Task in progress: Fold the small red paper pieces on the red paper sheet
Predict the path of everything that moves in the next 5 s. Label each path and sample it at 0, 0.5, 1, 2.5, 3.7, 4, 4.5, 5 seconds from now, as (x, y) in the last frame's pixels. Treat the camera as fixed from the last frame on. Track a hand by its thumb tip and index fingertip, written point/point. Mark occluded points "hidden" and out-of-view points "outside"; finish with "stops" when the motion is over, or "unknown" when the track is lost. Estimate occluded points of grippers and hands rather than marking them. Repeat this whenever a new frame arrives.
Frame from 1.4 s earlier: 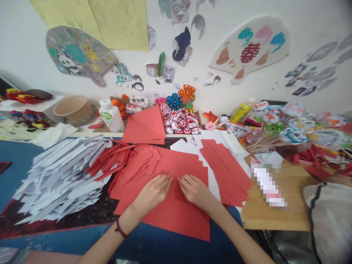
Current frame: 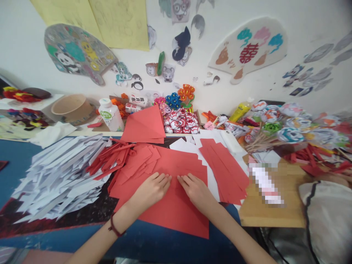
left hand: (163, 185)/(172, 179) (159, 184)/(167, 173) (164, 186)/(168, 184) (157, 188)/(173, 184) (168, 181)/(169, 184) (166, 191)/(170, 190) (172, 184)/(172, 187) (170, 188)/(170, 195)
right hand: (187, 183)/(178, 177) (188, 184)/(180, 176) (184, 185)/(183, 185) (184, 181)/(187, 178) (182, 179)/(182, 184) (187, 184)/(181, 186) (184, 182)/(181, 183) (190, 182)/(183, 188)

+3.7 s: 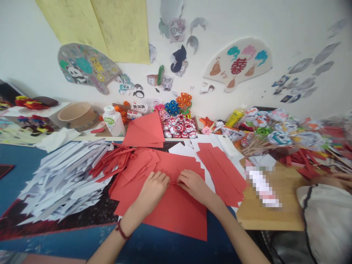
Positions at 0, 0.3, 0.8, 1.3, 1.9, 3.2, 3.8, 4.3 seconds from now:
small red paper piece: (173, 181) (174, 185) (176, 184) (175, 187) (115, 152) hidden hidden hidden
small red paper piece: hidden hidden hidden hidden (142, 161) (176, 184) (174, 181) (177, 178)
left hand: (167, 183)/(167, 186) (164, 193)/(169, 192) (170, 186)/(171, 189) (169, 190)/(168, 196) (113, 161)/(109, 152) (168, 188)/(174, 185) (164, 183)/(167, 176) (168, 193)/(177, 181)
right hand: (180, 182)/(180, 186) (185, 186)/(180, 188) (182, 184)/(179, 186) (187, 184)/(181, 190) (189, 176)/(185, 176) (184, 189)/(177, 187) (183, 179)/(181, 182) (183, 175)/(181, 178)

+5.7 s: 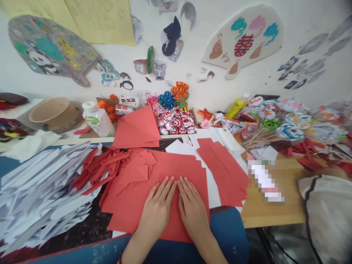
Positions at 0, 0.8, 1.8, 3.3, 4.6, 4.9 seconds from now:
left hand: (166, 199)/(177, 183) (156, 196)/(164, 182) (162, 190)/(168, 180) (173, 194)/(172, 202) (167, 179)/(170, 176) (168, 180)/(171, 176)
right hand: (184, 197)/(177, 181) (182, 194)/(176, 182) (184, 194)/(176, 187) (180, 188)/(176, 188) (178, 177)/(173, 177) (179, 178)/(173, 176)

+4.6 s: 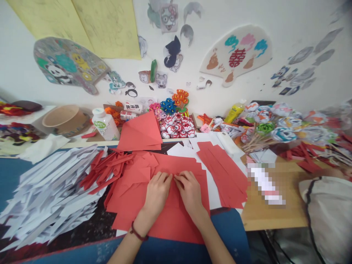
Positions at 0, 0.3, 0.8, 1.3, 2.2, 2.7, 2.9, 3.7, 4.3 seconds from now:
small red paper piece: (173, 186) (174, 187) (173, 187) (173, 187) (172, 189) (173, 192) (176, 190) (174, 194) (174, 189)
left hand: (169, 180)/(172, 178) (169, 181)/(173, 178) (168, 181)/(172, 178) (168, 182)/(172, 177) (167, 186)/(172, 176) (168, 179)/(166, 184) (172, 180)/(173, 185) (173, 177)/(175, 179) (168, 178)/(169, 181)
right hand: (179, 178)/(174, 178) (180, 179)/(174, 178) (181, 180)/(174, 176) (181, 183)/(173, 175) (183, 186)/(175, 176) (183, 188)/(178, 181) (182, 182)/(179, 177) (178, 189)/(181, 194) (181, 177)/(178, 177)

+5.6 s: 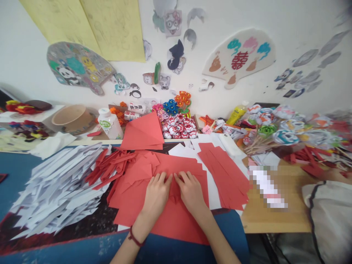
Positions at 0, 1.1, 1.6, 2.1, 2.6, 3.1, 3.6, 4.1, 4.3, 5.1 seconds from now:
small red paper piece: (174, 188) (175, 193) (179, 183) stops
left hand: (168, 182)/(172, 176) (170, 180)/(168, 184) (173, 181)/(174, 179) (170, 181)/(171, 182) (173, 179)/(176, 179) (174, 178)/(180, 178) (171, 185)/(179, 181) (168, 187)/(179, 181) (172, 187)/(181, 180) (171, 187)/(174, 186)
right hand: (182, 181)/(175, 175) (181, 181)/(180, 185) (186, 177)/(188, 183) (189, 185)/(189, 184) (190, 181)/(186, 178) (191, 179)/(186, 181) (192, 183)/(186, 183) (196, 189)/(184, 181) (194, 190)/(183, 179) (191, 189)/(187, 187)

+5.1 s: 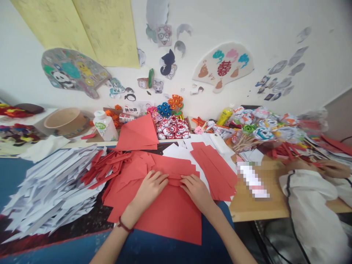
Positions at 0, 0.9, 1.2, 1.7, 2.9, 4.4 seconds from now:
small red paper piece: (174, 180) (174, 179) (174, 179) (175, 178) (176, 179) (113, 161)
left hand: (165, 183)/(168, 182) (167, 182)/(167, 184) (166, 183)/(166, 186) (165, 184)/(168, 183) (171, 180)/(171, 182) (121, 172)/(125, 162)

